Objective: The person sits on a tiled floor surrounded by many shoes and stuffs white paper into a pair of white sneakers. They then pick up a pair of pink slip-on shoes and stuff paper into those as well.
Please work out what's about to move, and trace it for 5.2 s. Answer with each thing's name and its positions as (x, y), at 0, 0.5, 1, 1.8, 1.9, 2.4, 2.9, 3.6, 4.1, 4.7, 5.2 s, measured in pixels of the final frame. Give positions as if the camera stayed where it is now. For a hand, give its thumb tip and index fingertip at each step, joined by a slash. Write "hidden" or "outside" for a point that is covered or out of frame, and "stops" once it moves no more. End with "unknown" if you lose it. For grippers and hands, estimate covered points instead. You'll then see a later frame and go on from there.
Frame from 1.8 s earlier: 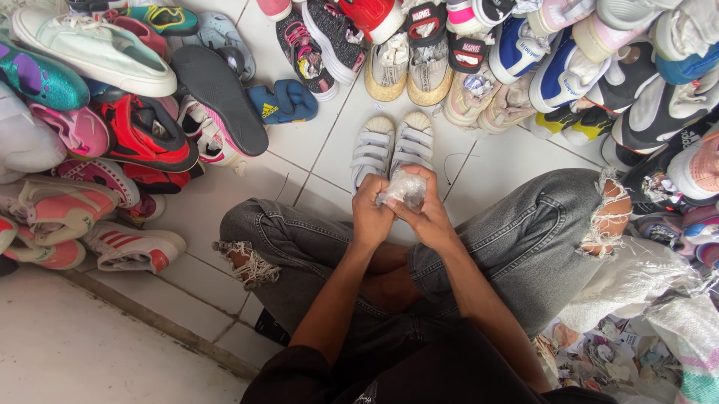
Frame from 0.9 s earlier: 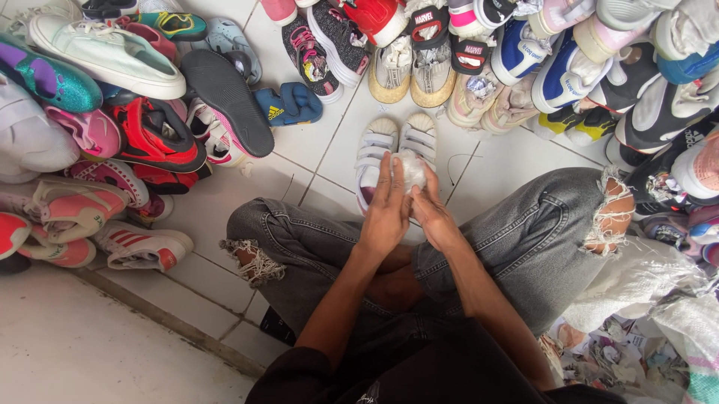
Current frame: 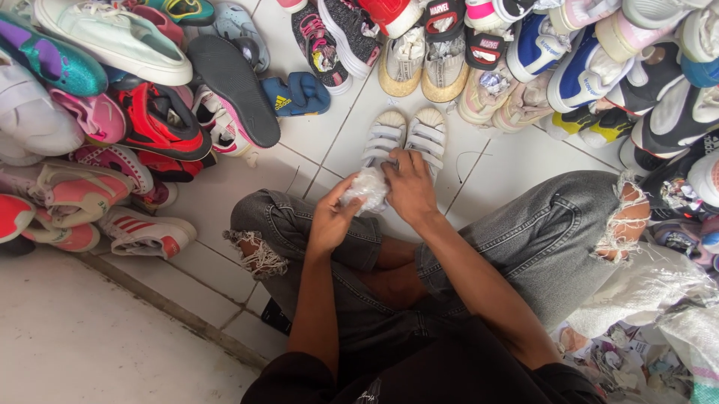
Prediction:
crumpled translucent white wad: (366, 189) (376, 188) (378, 182) stops
left hand: (363, 197)/(359, 173) (373, 194)/(369, 178) (375, 190)/(366, 173) (381, 194)/(377, 180) (378, 196)/(379, 184) (383, 191)/(359, 162) (365, 188)/(370, 178) (394, 205)/(380, 186) (395, 210)/(378, 177) stops
right hand: (391, 182)/(384, 166) (388, 164)/(387, 160) (388, 164)/(388, 160) (388, 165)/(389, 161) (388, 165)/(388, 161) (387, 167)/(388, 164) (435, 176)/(430, 169) (404, 211)/(409, 180) (407, 204)/(413, 170) (418, 204)/(422, 186) (467, 275)/(459, 276)

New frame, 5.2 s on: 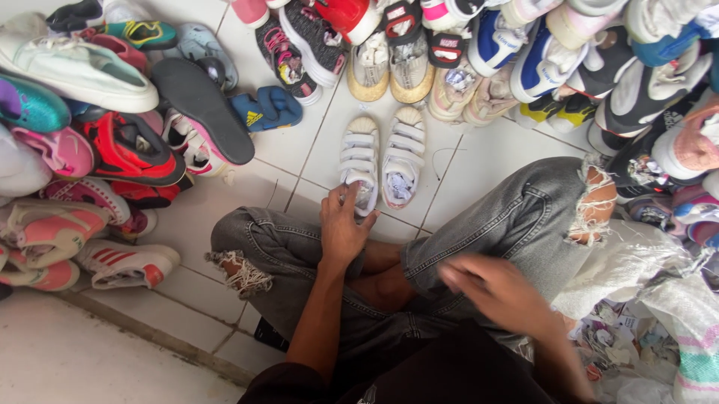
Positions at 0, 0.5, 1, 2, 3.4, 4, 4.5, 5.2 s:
crumpled white paper: hidden hidden hidden (477, 225) (400, 183) (406, 192) (403, 191) hidden
left hand: (378, 211)/(358, 181) (379, 209)/(359, 180) (379, 209)/(359, 179) (407, 227)/(394, 187) (392, 187)/(393, 173) (394, 202)/(399, 202) (395, 197)/(394, 189) (400, 186)/(399, 187)
right hand: (450, 270)/(443, 272) (583, 312)/(623, 308) (549, 294)/(561, 303) (477, 240)/(472, 216) (412, 202)/(406, 191) (413, 199)/(413, 195) (415, 198)/(410, 191) (417, 201)/(409, 189)

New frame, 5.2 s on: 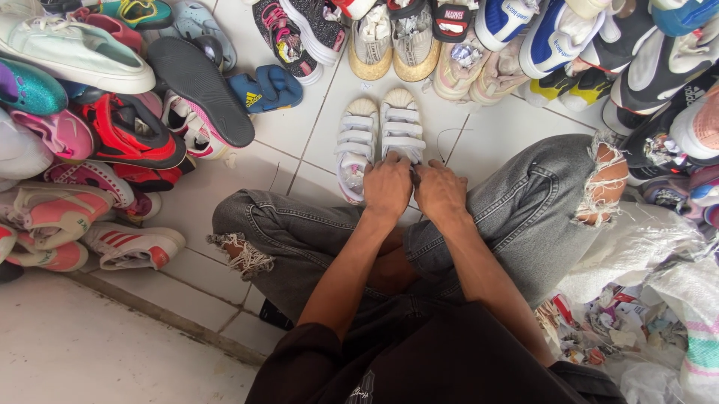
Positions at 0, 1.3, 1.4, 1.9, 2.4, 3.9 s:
white velcro sneaker (left foot): (356, 147) (356, 147) (358, 143) (362, 147) (363, 147) (394, 153)
white velcro sneaker (right foot): (401, 132) (402, 141) (406, 140) (412, 144) (414, 145) (436, 154)
left hand: (405, 170)/(404, 172) (391, 197)/(390, 190) (371, 201)/(369, 194) (376, 204)/(379, 193) (375, 203)/(375, 187) (345, 192)/(344, 181)
right hand: (422, 185)/(414, 173) (417, 178)/(423, 174) (412, 191)/(417, 184) (396, 204)/(387, 193) (401, 206)/(387, 189) (393, 198)/(388, 183)

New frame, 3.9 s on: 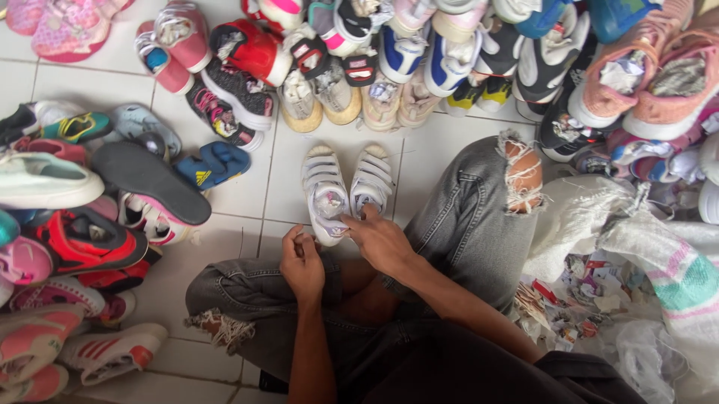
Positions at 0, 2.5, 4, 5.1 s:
pink slip-on shoe with dark sole: (152, 182) (152, 182) (148, 184) (271, 206)
left hand: (303, 238)/(300, 228) (309, 233)/(308, 225) (191, 212)/(154, 222) (281, 237)/(279, 235)
right hand: (346, 232)/(338, 219) (545, 109)/(580, 110) (299, 286)/(310, 263) (300, 243)/(313, 236)

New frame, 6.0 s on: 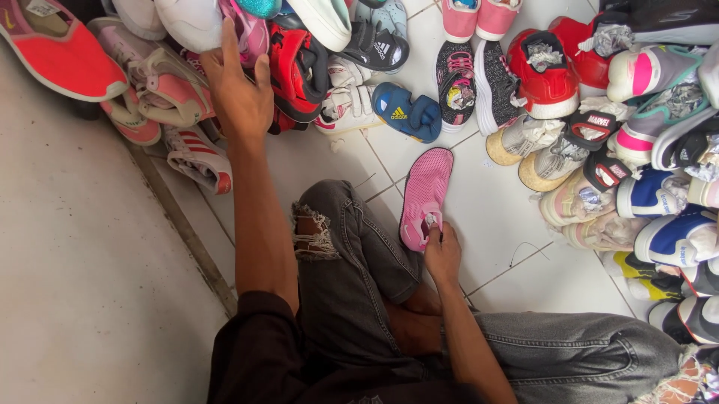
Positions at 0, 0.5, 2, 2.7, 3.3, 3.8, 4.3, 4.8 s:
pink slip-on shoe with dark sole: (425, 196) (426, 196) (429, 196) (436, 194) (442, 194) (452, 208) (457, 210) (455, 214)
pink slip-on shoe: (249, 34) (249, 53) (473, 214) (466, 207) (477, 211) (480, 216) (492, 223) (486, 230)
left hand: (259, 54)/(225, 22) (266, 70)/(245, 81) (459, 255)/(467, 250) (437, 233)/(433, 218) (433, 225)/(429, 200) (436, 243)/(441, 221) (438, 226)/(437, 219) (437, 225)/(432, 226)
right hand: (437, 226)/(430, 234) (438, 225)/(433, 235) (470, 249)/(484, 242) (461, 249)/(472, 241) (474, 245)/(482, 241) (446, 246)/(466, 238) (467, 258)/(477, 243) outside

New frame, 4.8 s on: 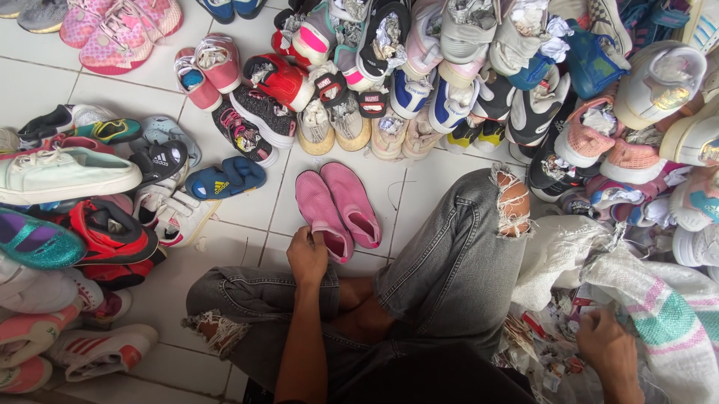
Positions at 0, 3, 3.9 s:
white woven sack with stripes: (616, 269) hidden (630, 252)

